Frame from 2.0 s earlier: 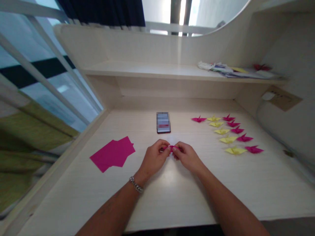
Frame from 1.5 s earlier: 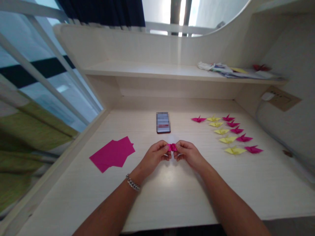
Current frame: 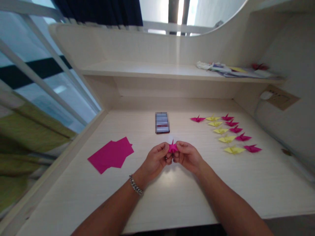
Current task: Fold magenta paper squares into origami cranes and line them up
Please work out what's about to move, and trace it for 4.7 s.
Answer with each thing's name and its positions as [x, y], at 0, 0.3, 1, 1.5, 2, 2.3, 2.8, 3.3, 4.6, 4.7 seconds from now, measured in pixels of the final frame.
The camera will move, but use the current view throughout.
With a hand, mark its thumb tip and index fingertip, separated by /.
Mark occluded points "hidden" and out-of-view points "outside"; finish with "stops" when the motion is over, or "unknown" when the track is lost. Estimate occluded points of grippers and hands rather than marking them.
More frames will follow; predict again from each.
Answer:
magenta origami crane: [173, 148] [173, 148] [173, 144] [175, 140] [172, 142] [169, 138] [173, 140] [176, 137] [199, 123] [198, 123]
left hand: [170, 146]/[170, 152] [169, 147]/[169, 152] [169, 145]/[167, 150] [161, 141]/[159, 146] [164, 142]/[162, 147] [162, 140]/[161, 146] [167, 143]/[166, 148] [163, 141]/[162, 146] [167, 144]/[166, 146] [167, 144]/[166, 146]
right hand: [177, 147]/[178, 151] [177, 146]/[179, 150] [178, 141]/[178, 145] [182, 139]/[183, 141] [182, 138]/[182, 142] [185, 136]/[185, 140] [177, 142]/[176, 142] [183, 139]/[181, 139] [202, 124]/[201, 124] [202, 124]/[201, 124]

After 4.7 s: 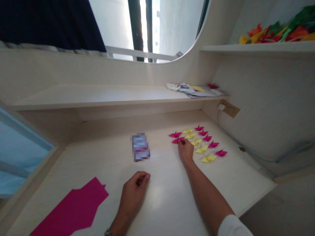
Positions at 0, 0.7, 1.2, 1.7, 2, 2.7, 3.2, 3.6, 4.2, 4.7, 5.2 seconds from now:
magenta paper square: [79, 206] [79, 206] [86, 206] [86, 206] [84, 208] [75, 211] [97, 203] [155, 193] [156, 189] [157, 188] [153, 180]
left hand: [150, 176]/[150, 177] [133, 181]/[134, 179] [81, 211]/[58, 218] [82, 210]/[62, 219] [83, 208]/[69, 214] [58, 218]/[59, 215] [89, 205]/[74, 198] [151, 188]/[147, 179] [140, 195]/[139, 190] [151, 191]/[148, 179] [149, 178]/[146, 173]
right hand: [181, 142]/[180, 141] [175, 162]/[176, 162] [175, 162]/[176, 163] [175, 162]/[176, 162] [175, 162]/[175, 162] [176, 162]/[175, 162] [168, 170]/[167, 169] [169, 169]/[166, 171] [173, 167]/[170, 166] [165, 185]/[163, 174] [166, 181]/[162, 162]

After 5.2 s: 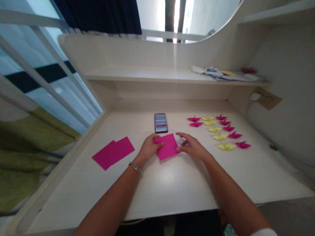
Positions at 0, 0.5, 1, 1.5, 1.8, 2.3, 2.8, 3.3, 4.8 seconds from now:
magenta paper square: [167, 147] [167, 142] [170, 146] [171, 148] [171, 148] [171, 148] [171, 149] [170, 150] [170, 154]
left hand: [164, 144]/[162, 140] [165, 143]/[166, 141] [169, 144]/[170, 144] [169, 146]/[171, 145] [170, 145]/[172, 143] [169, 145]/[172, 143] [170, 146]/[173, 144] [170, 144]/[171, 146] [171, 143]/[172, 146]
right hand: [178, 151]/[176, 135] [174, 140]/[173, 140] [174, 142]/[174, 136] [175, 141]/[174, 139] [175, 141]/[174, 138] [175, 141]/[174, 139] [175, 142]/[175, 140] [173, 140]/[174, 141] [173, 143]/[172, 143]

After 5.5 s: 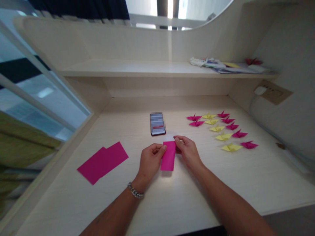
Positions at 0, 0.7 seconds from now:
right hand: [174, 140]/[172, 140] [168, 148]/[168, 150]

